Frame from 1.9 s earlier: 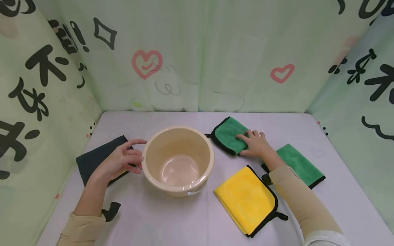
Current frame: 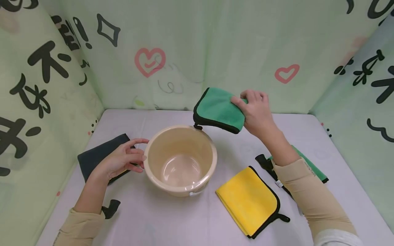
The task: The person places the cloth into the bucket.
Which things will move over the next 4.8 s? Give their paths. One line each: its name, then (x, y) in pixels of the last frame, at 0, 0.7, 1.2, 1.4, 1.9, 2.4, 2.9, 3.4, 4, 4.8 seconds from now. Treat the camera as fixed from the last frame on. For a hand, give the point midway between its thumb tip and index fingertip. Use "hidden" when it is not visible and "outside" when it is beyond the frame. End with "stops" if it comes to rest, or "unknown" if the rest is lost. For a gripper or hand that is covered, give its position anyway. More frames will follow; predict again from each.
green cloth with black trim: (220, 110) (188, 141) (182, 157) (180, 162) (178, 168) (179, 169) (180, 169) (186, 165) stops
right hand: (239, 104) (205, 131) (192, 147) (188, 151) (184, 157) (187, 162) (190, 164) (193, 156) (244, 133) (294, 157)

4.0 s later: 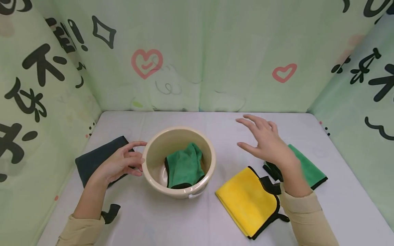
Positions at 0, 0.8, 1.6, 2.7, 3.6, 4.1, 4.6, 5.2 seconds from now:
green cloth with black trim: (301, 167) (301, 167) (301, 167) (294, 167) (293, 162) (285, 147) (262, 127) (220, 123)
right hand: (242, 133) (293, 156) (293, 172) (292, 175) (300, 167) (296, 153) (275, 134) (235, 129)

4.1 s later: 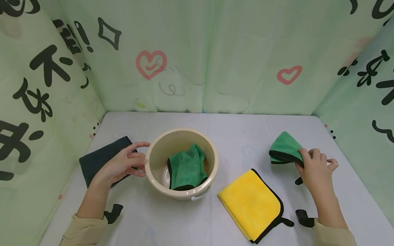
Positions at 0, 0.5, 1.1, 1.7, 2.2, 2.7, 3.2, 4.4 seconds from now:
green cloth with black trim: (289, 150) (266, 130) (223, 126) (188, 145) (177, 151) (174, 155) (174, 159) (177, 162)
right hand: (301, 156) (279, 136) (238, 131) (203, 145) (191, 156) (184, 161) (182, 165) (186, 169)

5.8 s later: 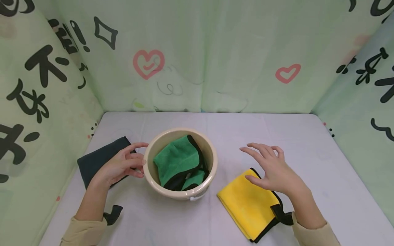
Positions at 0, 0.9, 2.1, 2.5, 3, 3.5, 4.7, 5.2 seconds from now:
yellow cloth with black trim: (249, 204) (249, 204) (247, 199) (245, 197) (245, 175) (242, 148) (177, 153) (173, 164)
right hand: (247, 162) (259, 195) (259, 191) (258, 189) (260, 171) (260, 147) (194, 143) (185, 157)

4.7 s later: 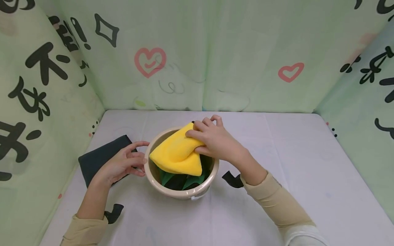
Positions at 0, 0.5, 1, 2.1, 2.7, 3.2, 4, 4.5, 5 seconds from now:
yellow cloth with black trim: (179, 152) (174, 164) (174, 166) (179, 164) stops
dark gray cloth with yellow lining: (105, 158) (105, 158) (105, 158) (105, 158) (105, 158) (105, 158) (105, 158) (105, 158) (113, 161)
left hand: (155, 152) (155, 151) (156, 152) (155, 152) (155, 151) (155, 151) (126, 156) (119, 172) (117, 174)
right hand: (196, 143) (186, 156) (185, 159) (211, 131) (222, 143) (219, 148) stops

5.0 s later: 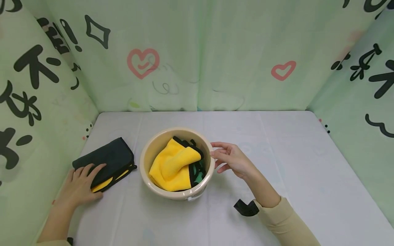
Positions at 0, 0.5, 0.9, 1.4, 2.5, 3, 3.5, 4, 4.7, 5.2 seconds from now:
dark gray cloth with yellow lining: (106, 164) (106, 162) (107, 160) (106, 157) (115, 125) (151, 134) (174, 148) (179, 151) (182, 154) (181, 156)
left hand: (112, 176) (112, 174) (112, 173) (109, 168) (110, 136) (144, 145) (166, 154) (175, 160) (184, 167) (187, 168)

